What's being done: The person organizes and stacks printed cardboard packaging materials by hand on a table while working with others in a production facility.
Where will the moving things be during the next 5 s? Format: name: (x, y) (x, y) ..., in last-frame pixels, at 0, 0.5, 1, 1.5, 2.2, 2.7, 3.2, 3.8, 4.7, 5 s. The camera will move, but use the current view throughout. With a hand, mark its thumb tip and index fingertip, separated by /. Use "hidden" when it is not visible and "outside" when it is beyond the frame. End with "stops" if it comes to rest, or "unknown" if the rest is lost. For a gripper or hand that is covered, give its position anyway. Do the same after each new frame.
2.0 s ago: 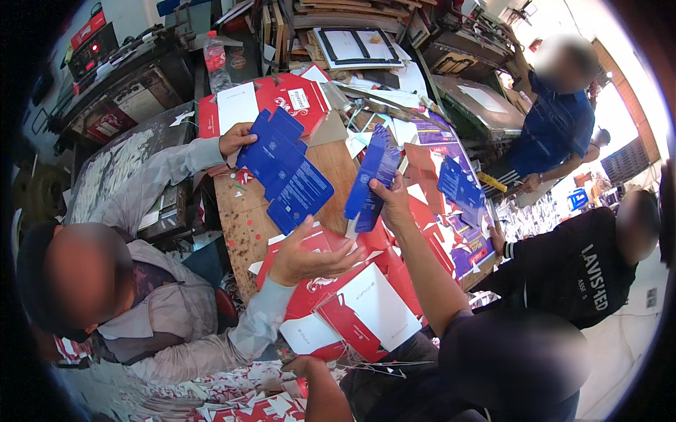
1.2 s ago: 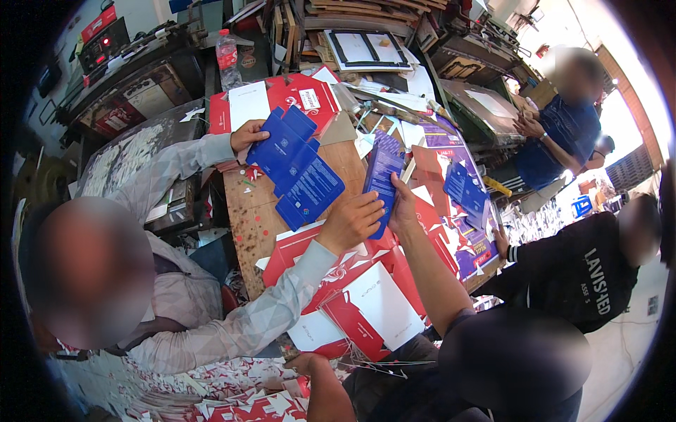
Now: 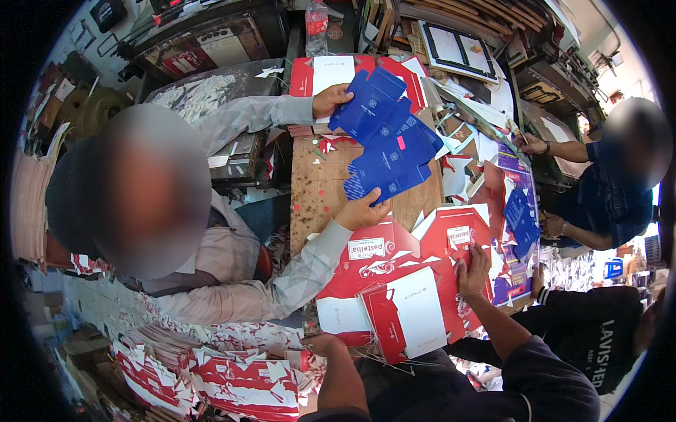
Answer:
left hand: (307, 335)/(306, 343) (300, 339)/(319, 342) (313, 334)/(304, 341) (316, 335)/(300, 341) (311, 333)/(308, 340) (307, 332)/(315, 339) (311, 328)/(302, 331) (300, 174)/(317, 162) (291, 182)/(302, 177) (343, 233)/(339, 245)
right hand: (462, 261)/(474, 246) (462, 259)/(474, 244) (463, 261)/(474, 245) (462, 260)/(473, 245) (461, 258)/(473, 244) (464, 258)/(474, 243) (460, 259)/(471, 246) (451, 259)/(466, 242) (447, 258)/(460, 241) (454, 260)/(469, 244)

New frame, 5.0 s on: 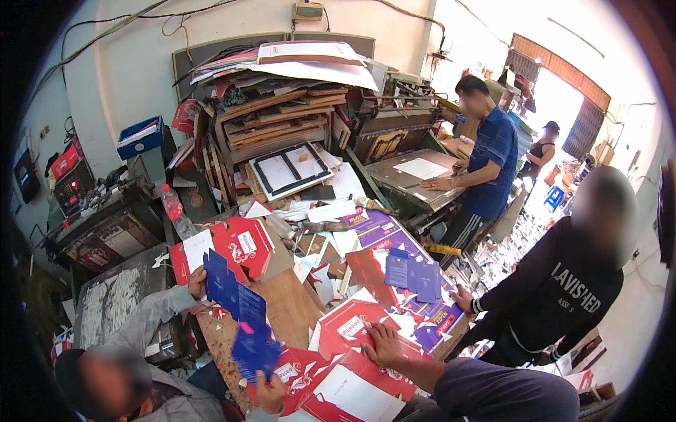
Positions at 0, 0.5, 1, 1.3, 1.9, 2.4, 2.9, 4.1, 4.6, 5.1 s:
folded blue carton blank with pink sticker: (254, 350) (254, 350) (254, 350) (254, 350) (254, 350) (254, 350) (254, 350) (306, 352) (310, 351) (302, 353)
left hand: (263, 370)/(264, 380) outside outside outside outside outside outside outside outside outside

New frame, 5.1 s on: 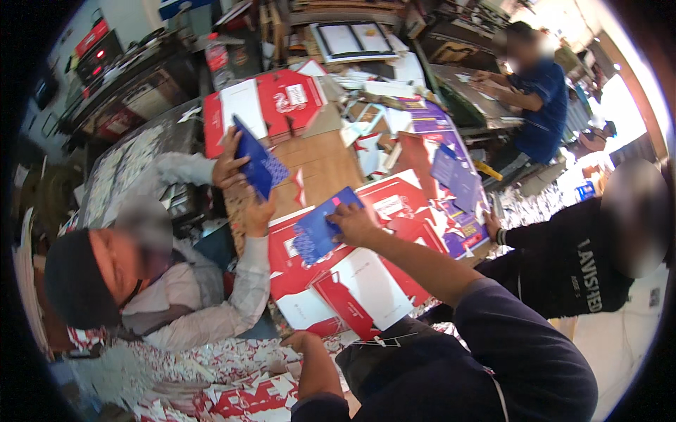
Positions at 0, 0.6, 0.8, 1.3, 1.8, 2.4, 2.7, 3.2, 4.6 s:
folded blue carton blank with pink sticker: (327, 224) (341, 217) (341, 217) (341, 217) (335, 220) (336, 219) (336, 219) (288, 166) (288, 166)
left hand: (279, 343)/(299, 341) (261, 207)/(251, 200) (259, 209)/(251, 202) (342, 264)/(340, 246) (351, 236)/(325, 220) (346, 243)/(317, 222) (343, 244)/(322, 233) (319, 202)/(302, 200) unknown
right hand: (337, 241)/(328, 218) (389, 225)/(392, 211) (403, 237)/(403, 220) (408, 232)/(411, 220) (403, 233)/(404, 215) (400, 239)/(402, 220) (399, 240)/(402, 219) (403, 237)/(405, 219) (404, 234)/(406, 215)

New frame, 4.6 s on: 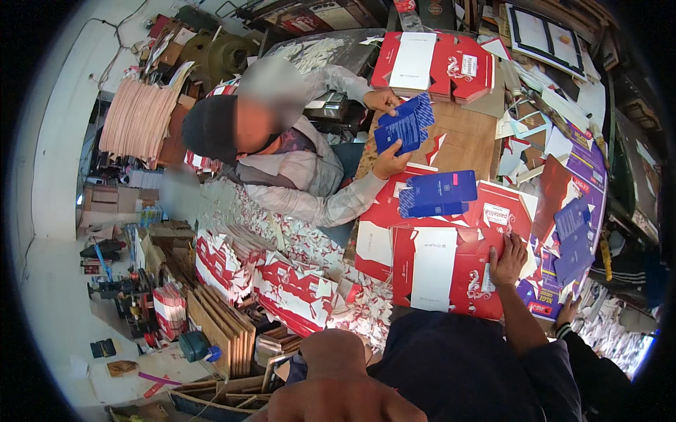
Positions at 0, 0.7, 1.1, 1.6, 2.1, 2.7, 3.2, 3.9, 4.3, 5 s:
stack of red and white carton blanks: (446, 270) (448, 270) (449, 269) (450, 268) (442, 270) (438, 250) (451, 255) (457, 280) (451, 286) (451, 289)
left hand: outside (351, 256)/(353, 254) (408, 287)/(392, 275) (404, 279)/(397, 273) (401, 276)/(389, 273) (391, 258)/(379, 242) (406, 254)/(397, 239) (423, 268)/(415, 254) (417, 259)/(413, 253) (413, 261)/(412, 261)
right hand: (493, 248)/(507, 233) (518, 252)/(529, 245) (502, 272)/(520, 264) (501, 271)/(527, 259) (494, 262)/(501, 256) (524, 249)/(531, 236) (529, 241)/(535, 235) (443, 255)/(446, 230) (435, 269)/(443, 252) (429, 276)/(435, 260)

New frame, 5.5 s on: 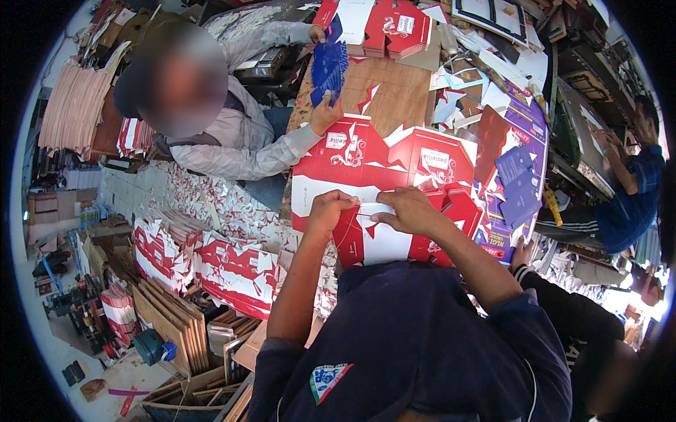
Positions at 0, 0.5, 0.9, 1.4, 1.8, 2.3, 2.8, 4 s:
stack of red and white carton blanks: (399, 232) (399, 230) (403, 226) (400, 232) (401, 216) (399, 179) (400, 179) (389, 169)
red cardboard offcut: (345, 205) (320, 200) hidden hidden hidden hidden hidden hidden
left hand: (353, 199)/(355, 201) (308, 188)/(311, 190) (271, 256)/(254, 260) (358, 233)/(350, 219) (348, 227)/(338, 212) (353, 204)/(323, 175) (384, 201)/(380, 168) (370, 220)/(366, 220)
right hand: (375, 219)/(381, 205) (375, 221)/(381, 205) (380, 214)/(388, 199) (430, 209)/(436, 168) (482, 217)/(483, 204) (466, 174)/(483, 145) (456, 171)/(466, 154) (438, 187)/(448, 164)

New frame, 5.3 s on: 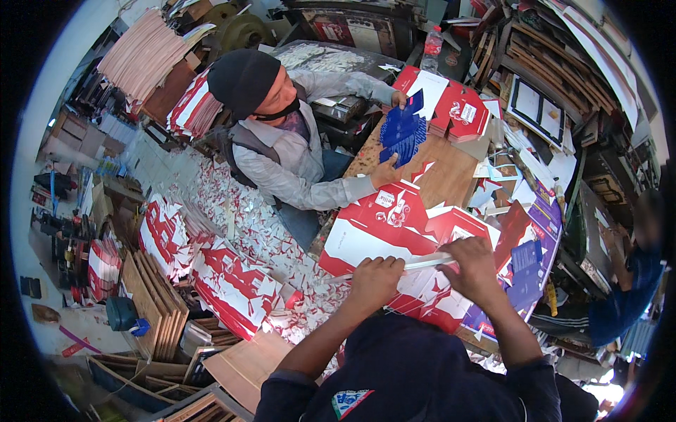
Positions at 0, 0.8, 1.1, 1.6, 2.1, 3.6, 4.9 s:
stack of red and white carton blanks: (423, 269) (381, 282) (392, 275) (404, 280) (404, 287) (384, 296) (337, 293)
left hand: (398, 271)/(394, 270) (352, 266)/(348, 260) (366, 259)/(355, 242) (435, 245)/(412, 225) (442, 253)/(421, 233) (436, 257)/(411, 250) (383, 267)/(368, 259)
right hand: (442, 271)/(445, 248) (427, 267)/(426, 260) (432, 262)/(430, 256) (448, 270)/(448, 266) (460, 274)/(460, 274) (445, 283)/(453, 286) (392, 301)/(401, 308)

